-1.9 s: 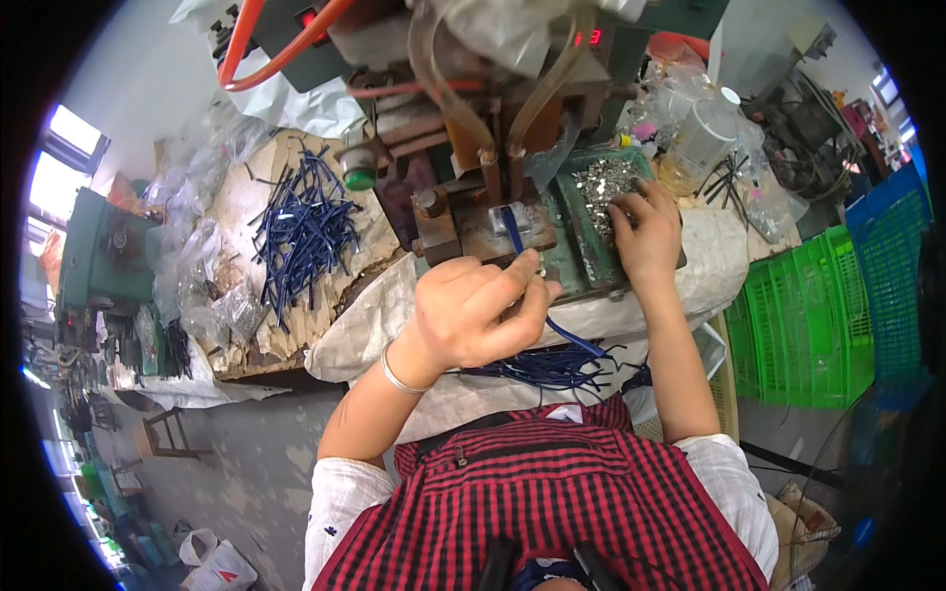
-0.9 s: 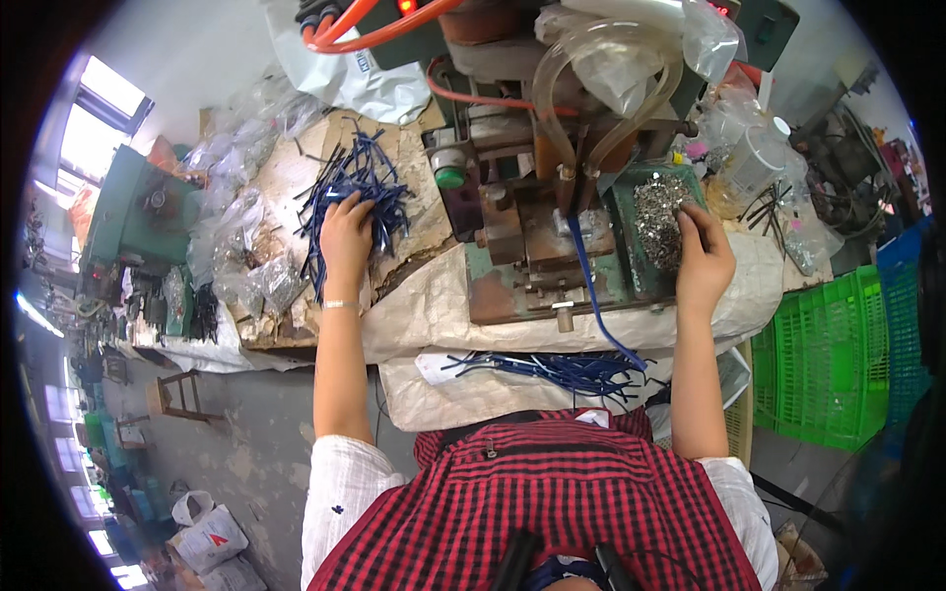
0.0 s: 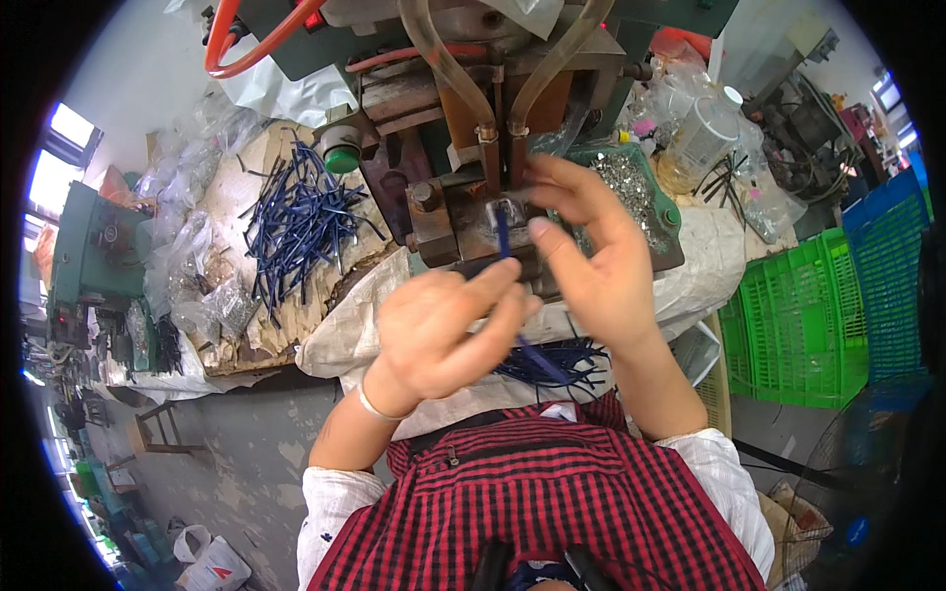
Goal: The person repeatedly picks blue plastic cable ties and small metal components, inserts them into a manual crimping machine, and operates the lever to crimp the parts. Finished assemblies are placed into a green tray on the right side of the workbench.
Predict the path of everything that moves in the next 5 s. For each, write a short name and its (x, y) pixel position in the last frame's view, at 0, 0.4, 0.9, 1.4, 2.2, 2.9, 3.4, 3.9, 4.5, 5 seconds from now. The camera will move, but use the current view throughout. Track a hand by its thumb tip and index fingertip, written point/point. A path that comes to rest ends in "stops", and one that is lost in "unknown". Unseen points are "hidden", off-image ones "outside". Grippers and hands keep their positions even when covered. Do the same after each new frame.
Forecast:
blue plastic strip: (511, 303) (531, 304) (558, 298) (558, 298) hidden hidden hidden hidden hidden hidden
blue plastic strip: hidden hidden hidden hidden (454, 284) (557, 286) (552, 292) (552, 292) hidden hidden
blue plastic strip: hidden hidden hidden hidden hidden hidden hidden hidden (487, 307) (533, 303)
left hand: (524, 308)/(510, 298) (543, 293)/(529, 292) (288, 270)/(287, 263) (339, 200)/(337, 195) (466, 293)/(456, 289) (540, 300)/(543, 291) (261, 288)/(259, 288) (262, 297)/(258, 290) (487, 302)/(489, 291) (530, 280)/(529, 282)
right hand: (538, 228)/(536, 165) (613, 210)/(621, 198) (626, 190)/(631, 186) (656, 230)/(655, 219) (518, 218)/(536, 154) (611, 200)/(611, 187) (615, 181)/(614, 169) (593, 203)/(588, 182) (524, 228)/(538, 162) (599, 192)/(604, 183)

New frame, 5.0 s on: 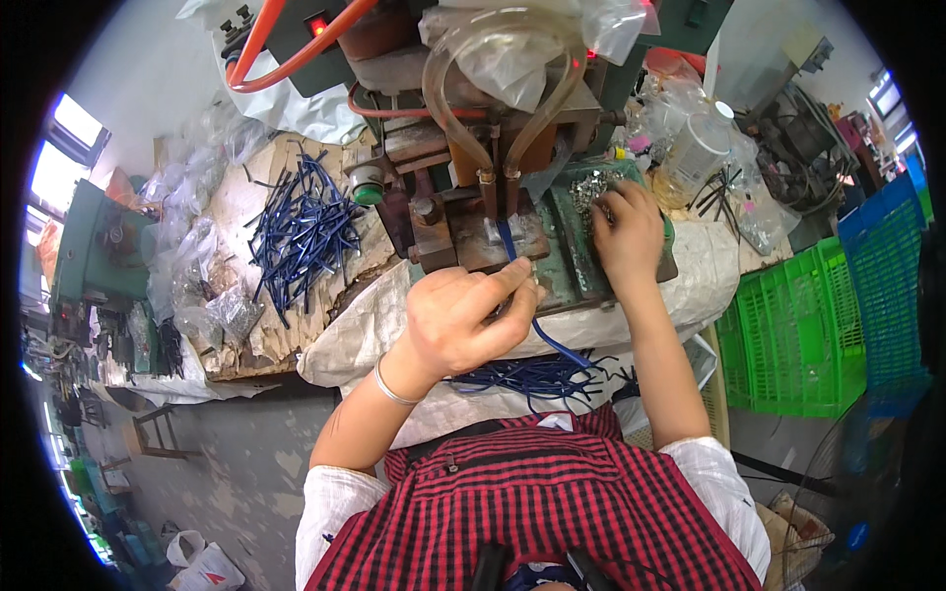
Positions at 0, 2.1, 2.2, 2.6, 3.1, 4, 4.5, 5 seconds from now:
blue plastic strip: hidden hidden hidden hidden hidden (425, 285) (528, 303) (525, 307)
left hand: (527, 291)/(526, 293) (532, 304)/(530, 299) (531, 303)/(529, 298) (436, 337)/(443, 325) (324, 247)/(319, 244) (429, 298)/(428, 290) (550, 313)/(542, 305) (285, 232)/(282, 222)
right hand: (596, 208)/(600, 199) (607, 229)/(613, 216) (603, 229)/(609, 216) (612, 215)/(617, 203) (632, 224)/(632, 214) (522, 238)/(542, 175) (613, 230)/(617, 221) (624, 210)/(628, 198)

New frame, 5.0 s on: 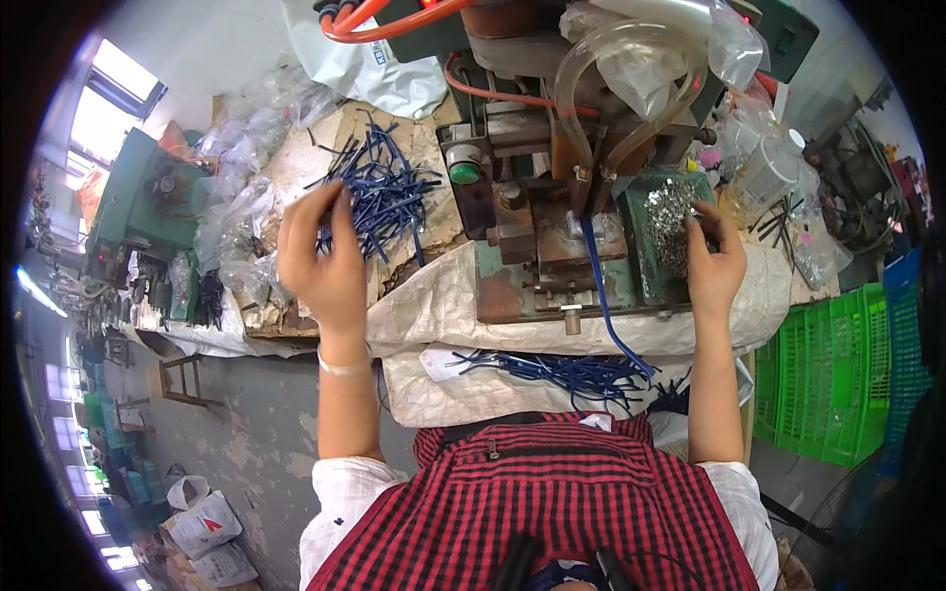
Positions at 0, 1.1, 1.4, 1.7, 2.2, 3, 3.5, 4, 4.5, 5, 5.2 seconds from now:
blue plastic strip: hidden (354, 207) (397, 216) (375, 210) (423, 229) (586, 307) (601, 311) (601, 311) hidden hidden hidden
blue plastic strip: hidden hidden hidden hidden hidden hidden hidden hidden (437, 233) (609, 305) (609, 304)
left hand: (351, 199)/(350, 189) (392, 199)/(403, 194) (433, 215)/(424, 204) (439, 179)/(430, 169) (500, 217)/(491, 204) (572, 311)/(582, 302) (402, 230)/(394, 230) (419, 223)/(407, 223) (430, 233)/(416, 229) (603, 291)/(602, 291) (600, 292)/(602, 286)
right hand: (690, 221)/(695, 209) (618, 193)/(614, 181) (600, 206)/(599, 194) (586, 210)/(607, 176) (594, 224)/(622, 156) (673, 221)/(678, 209) (693, 203)/(691, 189) (671, 234)/(670, 219) (591, 208)/(608, 172) (673, 236)/(680, 222) (653, 230)/(664, 214)

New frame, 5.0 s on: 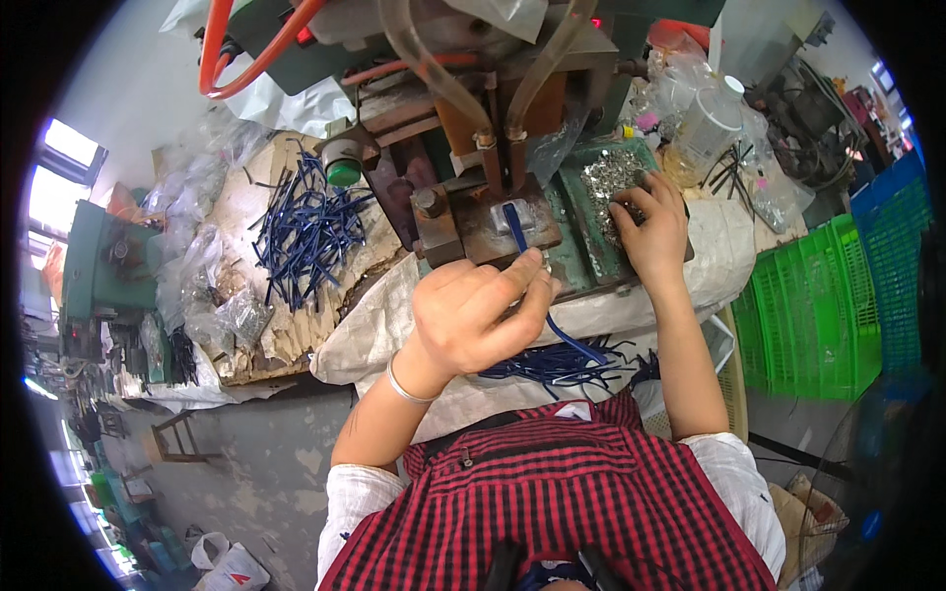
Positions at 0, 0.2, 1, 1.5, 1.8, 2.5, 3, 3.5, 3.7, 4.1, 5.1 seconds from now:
blue plastic strip: hidden hidden hidden hidden (352, 290) (293, 170) (304, 272) (341, 195) (519, 298) (541, 297) (536, 294)
left hand: (543, 282)/(539, 283) (541, 283)/(539, 277) (329, 210)/(329, 202) (293, 245)/(299, 231) (344, 280)/(348, 282) (328, 161)/(338, 153) (287, 257)/(306, 232) (364, 189)/(352, 172) (518, 287)/(528, 282) (543, 285)/(547, 285) (311, 228)/(314, 226)
right hand: (618, 208)/(623, 193) (597, 206)/(604, 187) (626, 200)/(627, 188) (623, 203)/(628, 189) (623, 205)/(626, 195) (567, 166)/(567, 155) (514, 197)/(516, 179) (523, 235)/(532, 164) (624, 211)/(631, 190) (616, 204)/(622, 197) (652, 208)/(650, 197)

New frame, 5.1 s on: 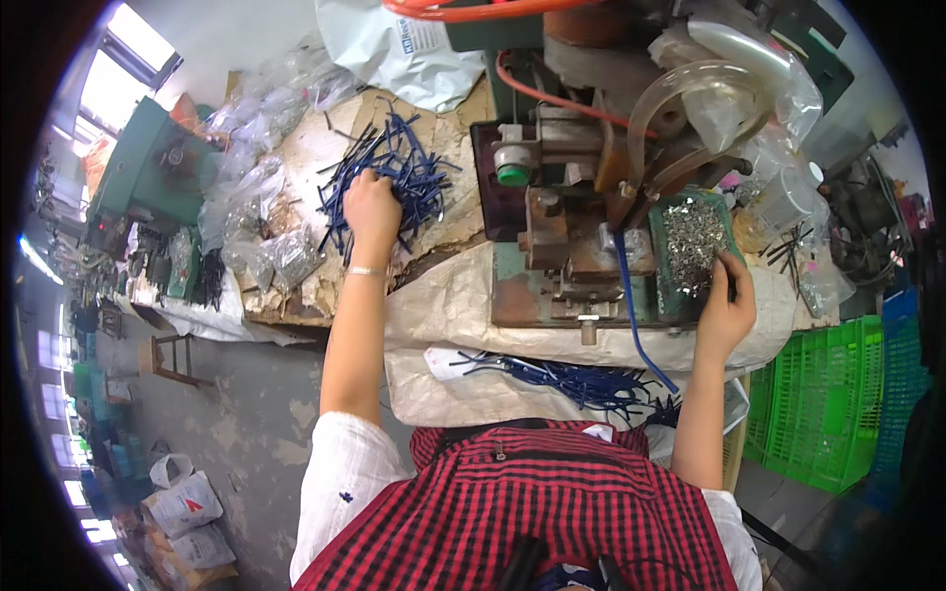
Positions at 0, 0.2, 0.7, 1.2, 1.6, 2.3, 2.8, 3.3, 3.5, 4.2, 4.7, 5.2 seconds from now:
blue plastic strip: hidden hidden (518, 266) (634, 317) (630, 322) (630, 322) (630, 322) hidden hidden hidden hidden hidden
blue plastic strip: hidden hidden hidden hidden hidden hidden (428, 203) (611, 319) stops
blue plastic strip: hidden hidden hidden hidden hidden hidden hidden hidden hidden hidden (424, 212) (505, 296)
left hand: (386, 189)/(389, 188) (396, 181)/(396, 175) (524, 262)/(510, 257) (632, 320)/(635, 315) (550, 315)/(563, 302) (388, 191)/(382, 186) (454, 206)/(450, 203) (626, 320)/(634, 310) (626, 317)/(630, 310) (387, 210)/(411, 198) (436, 205)/(432, 205) (542, 283)/(529, 273)
right hand: (718, 263)/(719, 253) (701, 274)/(704, 257) (624, 223)/(645, 187) (689, 262)/(700, 245) (704, 242)/(706, 234) (726, 288)/(728, 277) (625, 225)/(644, 191) (673, 248)/(680, 225) (689, 255)/(696, 246) (696, 240)/(697, 233) (658, 241)/(662, 222) (624, 225)/(644, 186)

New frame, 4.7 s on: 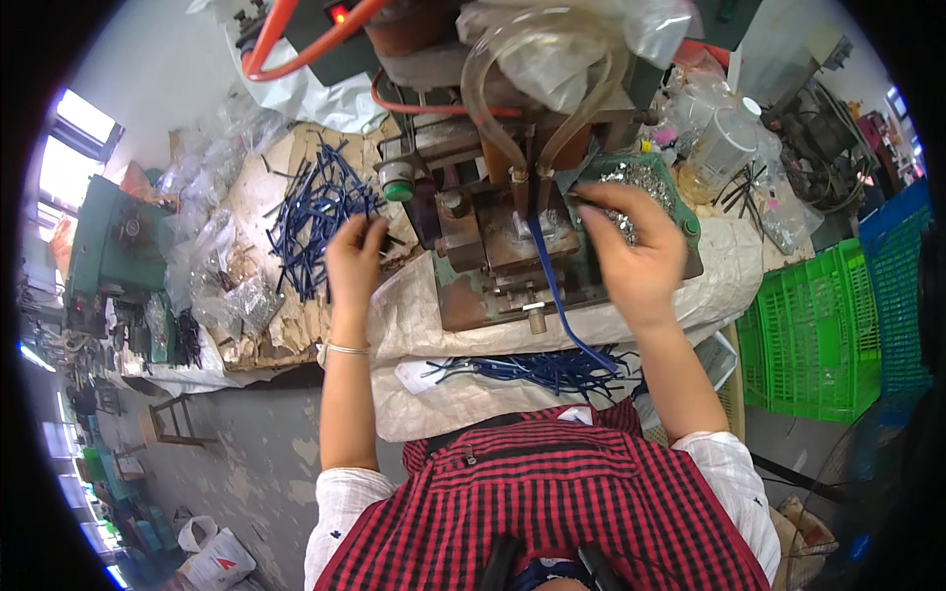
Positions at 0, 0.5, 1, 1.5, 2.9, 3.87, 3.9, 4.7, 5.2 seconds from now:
blue plastic strip: (370, 230) (430, 301) (564, 302) (569, 307) hidden hidden hidden hidden hidden
blue plastic strip: hidden hidden hidden hidden hidden hidden hidden (330, 242) (565, 299)
left hand: (379, 221)/(376, 223) (465, 282)/(445, 275) (573, 300)/(570, 291) (330, 270)/(325, 262) (539, 312)/(553, 297) (360, 212)/(359, 207) (359, 213)/(358, 210) (329, 231)/(327, 227) (561, 303)/(563, 301)
right hand: (593, 216)/(592, 196) (549, 207)/(567, 164) (644, 229)/(650, 215) (677, 211)/(675, 201) (575, 229)/(572, 175) (633, 194)/(631, 179) (632, 192)/(629, 178) (556, 207)/(575, 172) (617, 224)/(621, 196)

